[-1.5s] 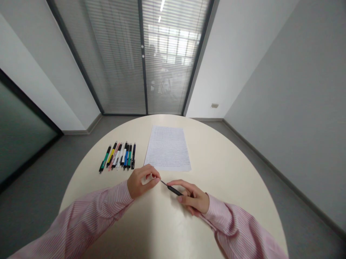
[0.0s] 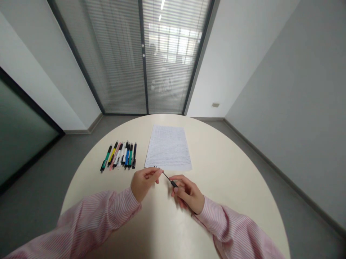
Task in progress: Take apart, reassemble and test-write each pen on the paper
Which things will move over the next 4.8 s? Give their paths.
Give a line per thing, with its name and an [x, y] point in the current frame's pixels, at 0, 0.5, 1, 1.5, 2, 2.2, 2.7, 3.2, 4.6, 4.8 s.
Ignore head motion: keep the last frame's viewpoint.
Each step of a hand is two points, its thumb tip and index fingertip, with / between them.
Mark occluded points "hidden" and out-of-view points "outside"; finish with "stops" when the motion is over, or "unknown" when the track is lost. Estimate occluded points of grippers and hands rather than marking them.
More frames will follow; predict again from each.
black pen barrel: [176, 188] [175, 183] [178, 177] [184, 167] [176, 176] [175, 176] [174, 178] [173, 175] [179, 168] [180, 170]
thin ink refill: [167, 177] [161, 169] [163, 174] [162, 171] stops
left hand: [162, 171]/[162, 174] [162, 169]/[162, 174] [164, 178]/[161, 182] [163, 174]/[159, 178] [173, 195]/[176, 189] [173, 196]/[175, 190] [175, 197]/[176, 189] [175, 192]/[176, 187] [172, 209]/[161, 206] [168, 181]/[162, 184]
right hand: [174, 188]/[170, 179] [174, 185]/[172, 176] [177, 178]/[177, 172] [183, 167]/[185, 163] [178, 169]/[180, 170] [176, 170]/[178, 170] [173, 175]/[172, 170] [178, 173]/[178, 173] [175, 179]/[177, 178] [176, 178]/[181, 176]

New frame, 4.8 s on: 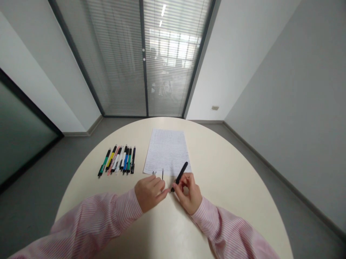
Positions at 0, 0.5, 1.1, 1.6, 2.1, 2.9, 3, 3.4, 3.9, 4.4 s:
black pen barrel: [180, 176] [180, 177] [181, 182] [172, 184] [170, 186] [170, 185] [169, 185] [172, 183] [173, 179] [174, 179]
thin ink refill: [163, 176] [163, 181] [169, 175] [149, 157] [154, 161] [160, 171] [159, 172] [162, 167] [167, 163] [168, 163]
small pen spring: [155, 173] [155, 173] [155, 173] [155, 173] [155, 173] [155, 173] [155, 173] [155, 173] [155, 173] [162, 175]
left hand: [167, 188]/[162, 191] [161, 184]/[160, 187] [162, 178]/[165, 177] [155, 162]/[154, 161] [159, 168]/[159, 165] [159, 169]/[157, 169] [159, 169]/[157, 169] [157, 168]/[159, 166] [156, 174]/[152, 177] [162, 177]/[163, 173]
right hand: [176, 185]/[181, 182] [176, 186]/[179, 176] [177, 191]/[178, 181] [172, 192]/[172, 186] [170, 193]/[169, 186] [171, 192]/[169, 186] [170, 192]/[169, 186] [172, 190]/[171, 184] [174, 187]/[173, 180] [174, 187]/[173, 180]

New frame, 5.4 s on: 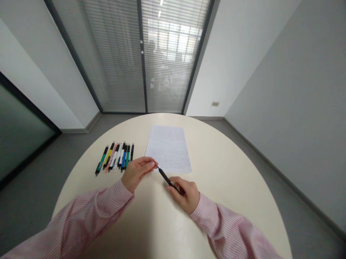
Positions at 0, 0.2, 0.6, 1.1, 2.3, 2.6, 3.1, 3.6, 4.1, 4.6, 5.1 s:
black pen barrel: [169, 181] [169, 182] [169, 181] [174, 175] [172, 179] [173, 176] stops
silver pen tip cone: hidden hidden hidden [153, 169] [157, 170] [157, 172] [158, 173] [158, 173] [159, 175] [157, 173] [157, 172]
left hand: [155, 163]/[155, 161] [156, 167]/[156, 165] [156, 168]/[157, 162] [153, 169]/[154, 168] [158, 170]/[156, 167] [158, 173]/[156, 170] [158, 175]/[156, 172] [158, 175]/[156, 173] [158, 177]/[156, 173] [158, 176]/[156, 173] [157, 174]/[155, 171]
right hand: [169, 188]/[168, 182] [169, 189]/[168, 182] [169, 188]/[168, 182] [173, 182]/[173, 176] [171, 184]/[170, 178] [174, 180]/[175, 178] [177, 180]/[174, 178] [177, 179]/[173, 178] [177, 178]/[173, 180] [173, 182]/[172, 177] [174, 181]/[175, 177]

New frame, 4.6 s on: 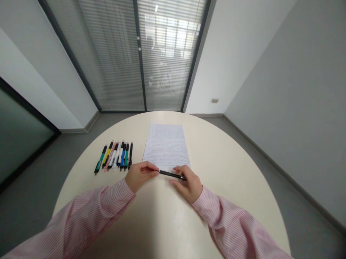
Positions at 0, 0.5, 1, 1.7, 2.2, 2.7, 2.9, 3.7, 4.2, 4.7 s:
black pen barrel: [174, 175] [173, 174] [173, 172] [193, 159] [196, 159] [196, 159] [195, 158] [198, 165] [196, 160] [196, 160]
silver pen tip cone: [158, 171] [158, 170] [157, 168] [182, 168] [184, 170] [185, 171] [184, 170] hidden hidden hidden
left hand: [159, 173]/[157, 171] [158, 172]/[156, 169] [157, 170]/[155, 167] [160, 180]/[163, 181] [160, 181]/[165, 180] [160, 181]/[165, 180] [164, 184]/[169, 183] [178, 180]/[182, 171] stops
right hand: [174, 179]/[174, 175] [175, 179]/[176, 175] [177, 177]/[177, 174] [210, 145]/[202, 148] [210, 142]/[205, 158] [208, 141]/[203, 156] [195, 142]/[188, 140] [180, 157]/[186, 163] [183, 159]/[188, 164] [183, 159]/[188, 164]

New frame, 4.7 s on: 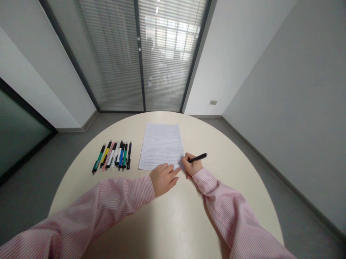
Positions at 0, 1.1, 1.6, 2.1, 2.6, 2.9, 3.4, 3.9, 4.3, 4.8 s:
black pen barrel: [195, 159] [206, 161] [202, 157] [193, 157] [200, 152] [201, 146] [193, 150] stops
silver pen tip cone: hidden hidden hidden hidden [188, 161] [193, 137] hidden hidden hidden hidden
left hand: [178, 178]/[181, 169] [177, 184]/[180, 174] [174, 190]/[181, 185] [173, 196]/[179, 195] [172, 196]/[179, 195] [172, 196]/[179, 195] [173, 196]/[178, 195] [172, 197]/[179, 195] [163, 177]/[163, 179] [135, 152]/[130, 152]
right hand: [182, 159]/[187, 163] [186, 154]/[191, 161] [199, 146]/[188, 151] [205, 144]/[198, 162] [213, 141]/[206, 142] [201, 150]/[203, 148] [194, 155]/[195, 153] [195, 158]/[193, 153] [171, 179]/[168, 177] [172, 180]/[168, 178]

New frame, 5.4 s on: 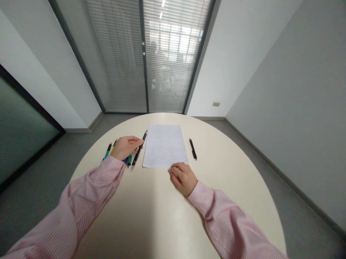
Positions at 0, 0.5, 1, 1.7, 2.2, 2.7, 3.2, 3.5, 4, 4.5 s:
dark navy pen: [140, 147] [160, 155] [168, 158] [175, 160] stops
left hand: [143, 142]/[142, 143] [155, 153]/[154, 152] [158, 159]/[156, 154] [161, 161]/[160, 157] [158, 159]/[159, 160] stops
right hand: [172, 174]/[169, 173] [171, 170]/[173, 163] [186, 158]/[186, 158] [182, 160]/[179, 158] [181, 158]/[178, 158] stops

